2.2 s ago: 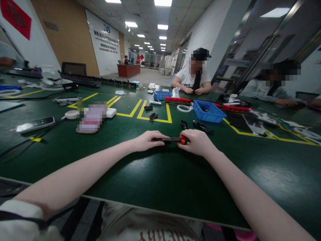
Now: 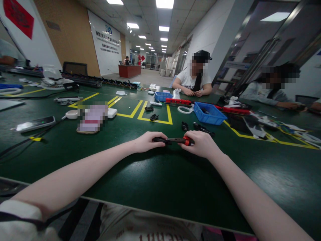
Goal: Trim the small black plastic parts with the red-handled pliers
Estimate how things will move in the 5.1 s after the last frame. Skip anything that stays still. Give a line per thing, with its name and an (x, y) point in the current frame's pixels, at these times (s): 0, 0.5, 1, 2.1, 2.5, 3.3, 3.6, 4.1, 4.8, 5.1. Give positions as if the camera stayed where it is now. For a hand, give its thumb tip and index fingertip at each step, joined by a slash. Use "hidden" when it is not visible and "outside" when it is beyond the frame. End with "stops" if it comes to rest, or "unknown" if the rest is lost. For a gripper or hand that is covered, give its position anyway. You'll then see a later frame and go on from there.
red-handled pliers: (184, 141) (184, 139) (184, 141) (180, 138) (177, 138) (180, 142) (180, 141) (183, 139) (184, 142) (184, 142)
black plastic part: (161, 141) (161, 141) (160, 141) (159, 141) (159, 143) (158, 144) (158, 143) (159, 141) (161, 133) (161, 133)
left hand: (165, 144)/(169, 141) (165, 144)/(166, 143) (164, 148)/(167, 146) (163, 149)/(167, 141) (163, 150)/(165, 142) (163, 150)/(165, 143) (163, 149)/(165, 143) (163, 147)/(164, 142) (163, 131)/(163, 139) (163, 131)/(162, 139)
right hand: (180, 143)/(186, 142) (181, 141)/(185, 138) (180, 143)/(185, 140) (178, 139)/(178, 135) (176, 136)/(176, 133) (179, 140)/(180, 137) (179, 141)/(183, 138) (182, 139)/(183, 136) (181, 144)/(185, 140) (181, 144)/(185, 140)

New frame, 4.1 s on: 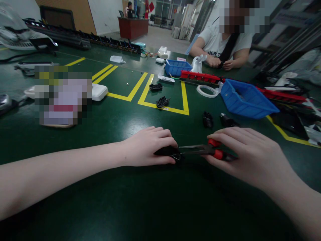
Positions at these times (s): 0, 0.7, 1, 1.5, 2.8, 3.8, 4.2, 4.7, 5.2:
red-handled pliers: (209, 149) (207, 148) (206, 148) (207, 148) (207, 147) (218, 144) (215, 153) (216, 152) (213, 154)
black plastic part: (168, 153) (174, 145) (173, 145) (171, 143) (173, 171) stops
small metal spring: hidden hidden hidden hidden (177, 147) (184, 150) (189, 143) (186, 141) (184, 143)
left hand: (173, 161)/(176, 149) (178, 138)/(174, 147) (178, 138)/(173, 147) (174, 145)/(171, 146) (175, 144)/(179, 145) (180, 150)/(179, 149) (186, 146)/(183, 147) (184, 148)/(181, 148) (182, 148)/(179, 148)
right hand: (208, 151)/(210, 143) (202, 153)/(207, 144) (202, 153)/(207, 143) (202, 153)/(207, 143) (209, 155)/(210, 139) (217, 152)/(221, 137) (214, 161)/(215, 143) (215, 161)/(214, 143) (213, 164)/(213, 148)

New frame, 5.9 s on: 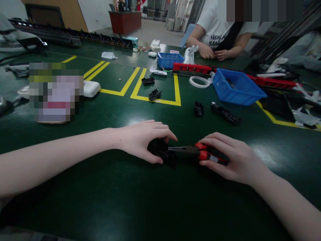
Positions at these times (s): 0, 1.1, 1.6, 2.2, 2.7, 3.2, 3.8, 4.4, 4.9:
black plastic part: (162, 151) (163, 145) (163, 145) (164, 145) (164, 145) (166, 141) (166, 141) (162, 142) (162, 142)
small metal spring: (170, 149) (169, 145) (169, 145) (171, 147) (170, 148) (174, 142) (171, 141) (170, 146) (170, 146)
left hand: (162, 161)/(175, 140) (169, 155)/(172, 141) (169, 155)/(174, 139) (168, 155)/(173, 139) (168, 154)/(175, 142) (171, 142)/(172, 144) (171, 144)/(172, 145) (163, 155)/(177, 141) (165, 151)/(174, 142)
right hand: (202, 161)/(199, 145) (200, 156)/(198, 141) (200, 156)/(199, 141) (202, 157)/(199, 143) (201, 156)/(201, 142) (206, 153)/(203, 139) (203, 154)/(201, 139) (202, 157)/(201, 143) (202, 157)/(200, 144)

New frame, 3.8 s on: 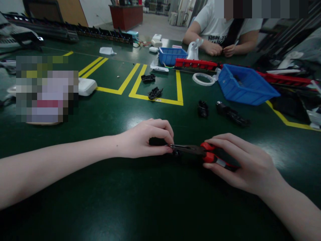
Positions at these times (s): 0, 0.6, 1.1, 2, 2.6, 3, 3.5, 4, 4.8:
red-handled pliers: (203, 152) (202, 155) (202, 155) (201, 155) (208, 144) (200, 140) (195, 151) stops
black plastic part: (166, 147) (161, 148) (160, 147) (161, 150) (166, 149) (164, 144) (159, 146) stops
small metal spring: (172, 146) (171, 150) (170, 150) (167, 151) hidden hidden hidden hidden hidden
left hand: (171, 150)/(172, 151) (162, 162)/(178, 146) (164, 157)/(175, 146) (163, 155)/(177, 145) (163, 153)/(176, 147) (161, 150)/(169, 147) (160, 151)/(166, 146) stops
right hand: (207, 161)/(205, 145) (206, 165)/(204, 148) (205, 164)/(203, 149) (206, 164)/(203, 147) (207, 151)/(209, 131) (199, 150)/(201, 133) (194, 158)/(199, 142) (192, 159)/(198, 146) (192, 157)/(197, 145)

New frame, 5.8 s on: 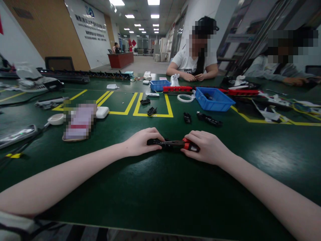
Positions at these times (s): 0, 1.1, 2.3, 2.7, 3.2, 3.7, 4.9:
red-handled pliers: (184, 145) (184, 137) (186, 142) stops
right hand: (183, 149)/(185, 141) (183, 143)/(183, 133) (184, 147)/(188, 139) (185, 148)/(189, 141) (186, 146)/(188, 138) (185, 148)/(187, 141) (187, 148)/(190, 142)

